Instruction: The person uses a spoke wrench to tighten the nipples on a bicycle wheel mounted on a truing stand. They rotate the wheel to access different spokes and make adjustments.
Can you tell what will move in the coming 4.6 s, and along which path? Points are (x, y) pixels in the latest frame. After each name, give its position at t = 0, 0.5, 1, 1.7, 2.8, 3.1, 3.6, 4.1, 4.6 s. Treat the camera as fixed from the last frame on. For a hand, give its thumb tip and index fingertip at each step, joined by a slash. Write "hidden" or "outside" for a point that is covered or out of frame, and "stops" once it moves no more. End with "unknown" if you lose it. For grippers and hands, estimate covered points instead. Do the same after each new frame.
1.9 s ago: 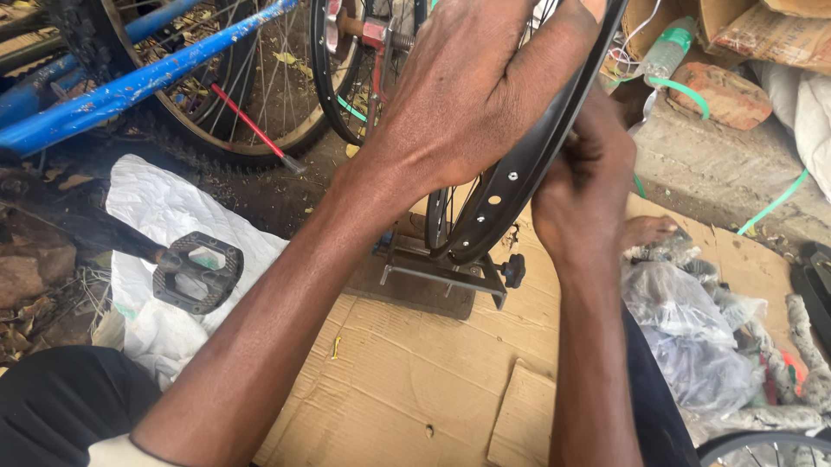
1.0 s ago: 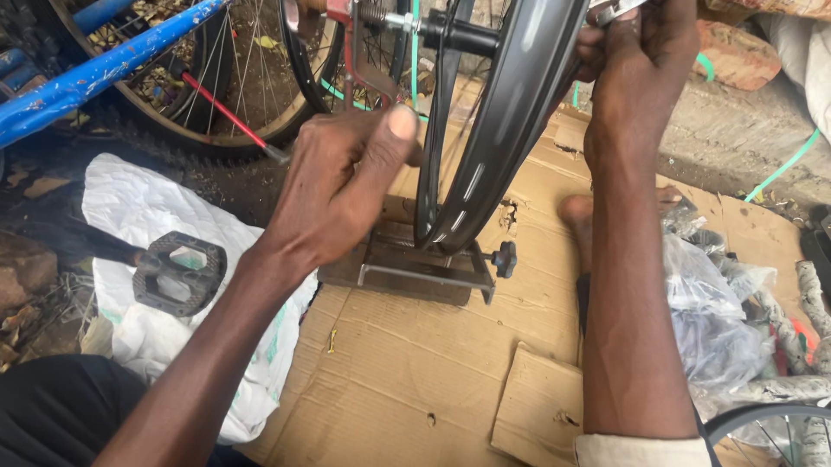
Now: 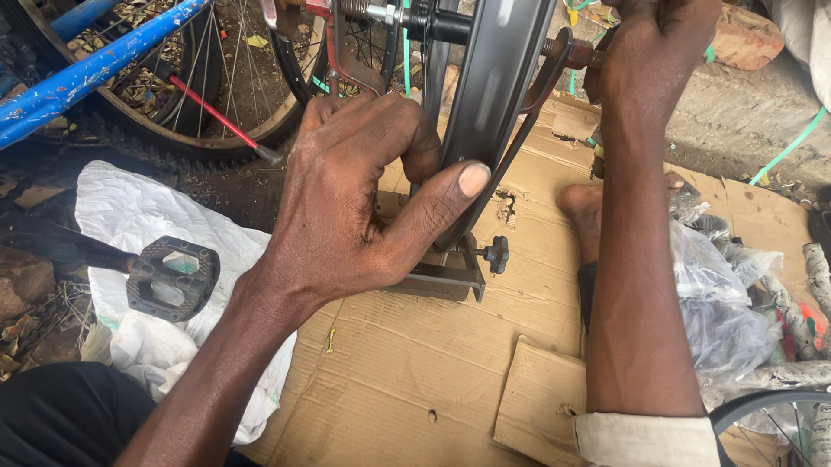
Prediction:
black spoked bicycle wheel: (487, 91) (485, 93) (483, 94) (484, 96) (485, 88) (483, 92) (488, 60) stops
round silver spoke wrench: hidden hidden hidden hidden hidden outside (573, 96) (504, 162) hidden
left hand: (472, 183)/(421, 190) (440, 205)/(422, 189) (463, 175)/(426, 164) (463, 183)/(429, 184) (445, 186)/(421, 177) (432, 225)/(438, 209) (435, 226)/(431, 212) (439, 223)/(448, 209) (455, 192)/(433, 104)
right hand: outside/(634, 1) outside/(632, 1) outside/(631, 10) outside/(630, 11) outside outside (578, 115)/(587, 75) (486, 193)/(524, 139) (488, 173)/(511, 119)

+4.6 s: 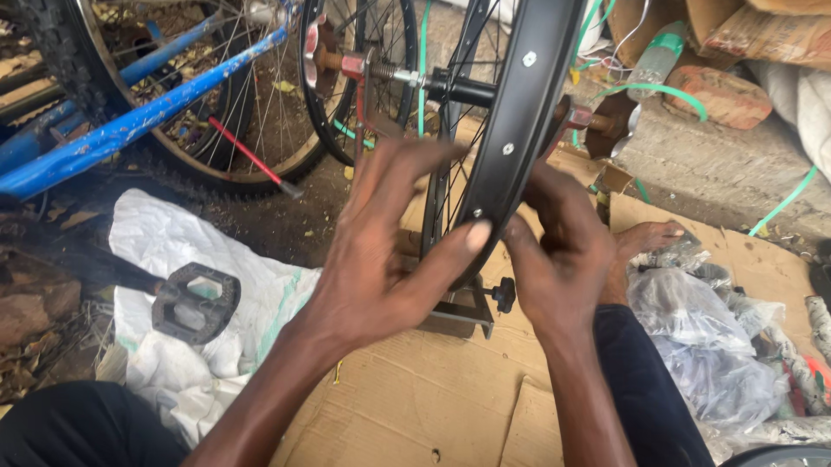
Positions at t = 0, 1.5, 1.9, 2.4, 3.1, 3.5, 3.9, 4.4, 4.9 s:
black spoked bicycle wheel: (506, 123) (514, 140) (509, 132) (537, 150) (514, 140) (512, 144) (516, 138) (530, 129) (510, 150)
round silver spoke wrench: hidden hidden (585, 60) hidden hidden hidden (585, 95) (498, 121) (506, 87)
left hand: (471, 235)/(453, 156) (498, 57)/(507, 137) (479, 213)/(482, 159) (526, 101)/(507, 20) (497, 77)/(526, 60) (508, 37)/(525, 42) (489, 210)/(480, 133) (512, 139)/(499, 46) (484, 93)/(533, 90)
right hand: (498, 217)/(521, 170) (496, 115)/(522, 124) (567, 82)/(582, 79) (536, 96)/(521, 95) (494, 83)/(529, 71) (490, 110)/(535, 109) (544, 118)/(586, 98) (538, 114)/(534, 87) (502, 100)/(518, 98)

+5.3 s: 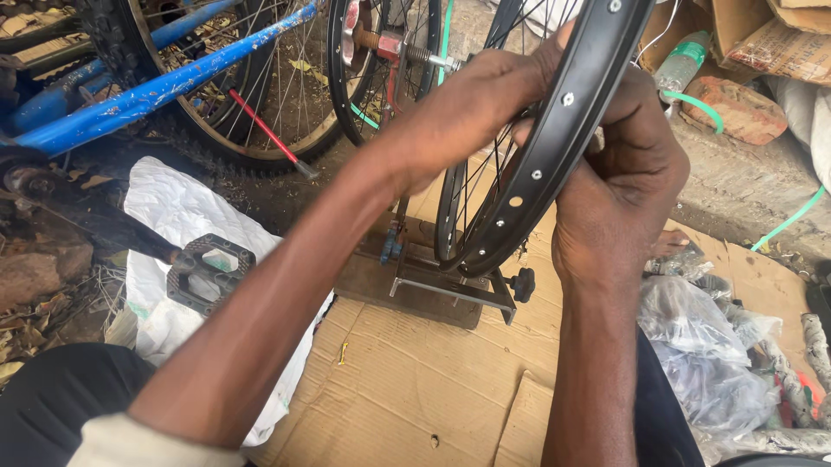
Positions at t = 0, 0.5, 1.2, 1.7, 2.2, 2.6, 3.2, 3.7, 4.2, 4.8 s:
black spoked bicycle wheel: (539, 136) (550, 129) (570, 151) (562, 163) (548, 130) (546, 128) (575, 105) (578, 99) (579, 102) (545, 143)
round silver spoke wrench: (553, 73) (556, 62) (540, 64) (546, 61) (554, 57) (549, 70) (542, 86) (538, 97) (543, 84) (530, 100)
left hand: (574, 53)/(556, 139) (521, 195)/(532, 127) (579, 83)/outside (582, 80)/outside (522, 59)/(577, 62) (533, 17)/outside (555, 131)/(560, 38) (558, 115)/(563, 20) (568, 116)/(565, 45) (556, 48)/(580, 117)
right hand: (523, 129)/(565, 128) (553, 83)/(592, 39) (566, 92)/(549, 100) (558, 63)/(587, 73) (558, 89)/(579, 106) (530, 101)/(564, 108) (565, 121)/(584, 89) (565, 96)/(576, 66) (522, 81)/(583, 112) (556, 108)/(611, 43)

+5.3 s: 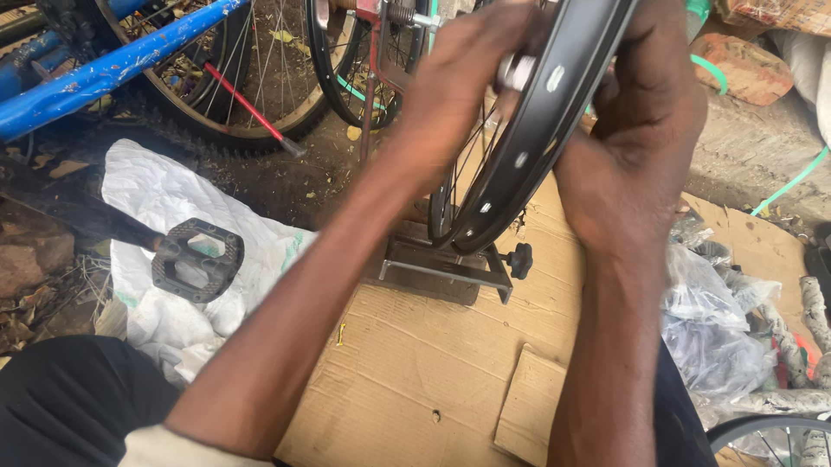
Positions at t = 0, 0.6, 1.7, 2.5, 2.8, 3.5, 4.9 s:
black spoked bicycle wheel: (526, 110) (545, 99) (555, 114) (545, 123) (542, 121) (539, 106) (541, 106)
round silver spoke wrench: (517, 71) hidden (527, 25) hidden hidden hidden (644, 23)
left hand: outside/(552, 35) (532, 43)/(575, 51) (582, 4)/outside outside outside outside/(548, 88) (503, 187)/(459, 199)
right hand: (493, 88)/(559, 56) (522, 99)/(541, 20) (554, 49)/(549, 25) (542, 43)/outside (550, 30)/(589, 30) (507, 85)/(549, 94) (623, 36)/(642, 45)

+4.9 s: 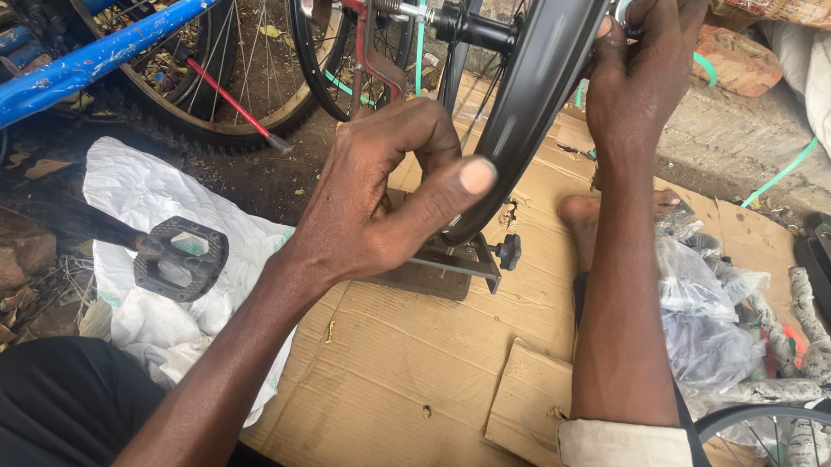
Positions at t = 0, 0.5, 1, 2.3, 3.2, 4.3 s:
round silver spoke wrench: (628, 13) (631, 11) (640, 2) (575, 195) (561, 250) (555, 244)
left hand: (481, 180)/(441, 193) (502, 180)/(460, 185) (502, 189)/(460, 195) (488, 205)/(445, 213) (484, 203)/(453, 215) (493, 195)/(447, 186)
right hand: (609, 27)/(627, 36) (615, 32)/(629, 33) (621, 34)/(628, 27) (583, 207)/(560, 205) (601, 278)/(550, 278) (558, 246)/(540, 252)

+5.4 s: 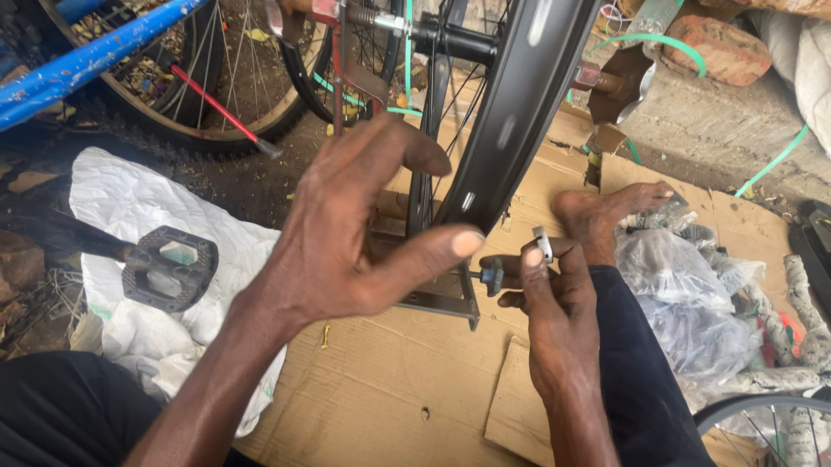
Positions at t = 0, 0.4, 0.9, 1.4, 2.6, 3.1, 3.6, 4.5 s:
black spoked bicycle wheel: (500, 101) (491, 99) (491, 98) (494, 107) (488, 104) (485, 102) (486, 97) (487, 91)
round silver spoke wrench: (541, 244) (545, 242) (556, 240) (560, 242) (548, 248) (551, 247) (550, 247) (539, 226)
left hand: (461, 243)/(433, 180) (466, 196)/(436, 157) (413, 159)/(430, 188) (410, 214)/(409, 186) (442, 246)/(421, 248) (444, 214)/(423, 185) (453, 224)/(429, 198) (437, 223)/(416, 234)
right hand: (532, 250)/(523, 256) (505, 272)/(529, 248) (521, 265)/(541, 236) (535, 259)/(544, 239) (527, 262)/(535, 251) (530, 260)/(538, 250) (530, 261)/(534, 251) (516, 251)/(556, 220)

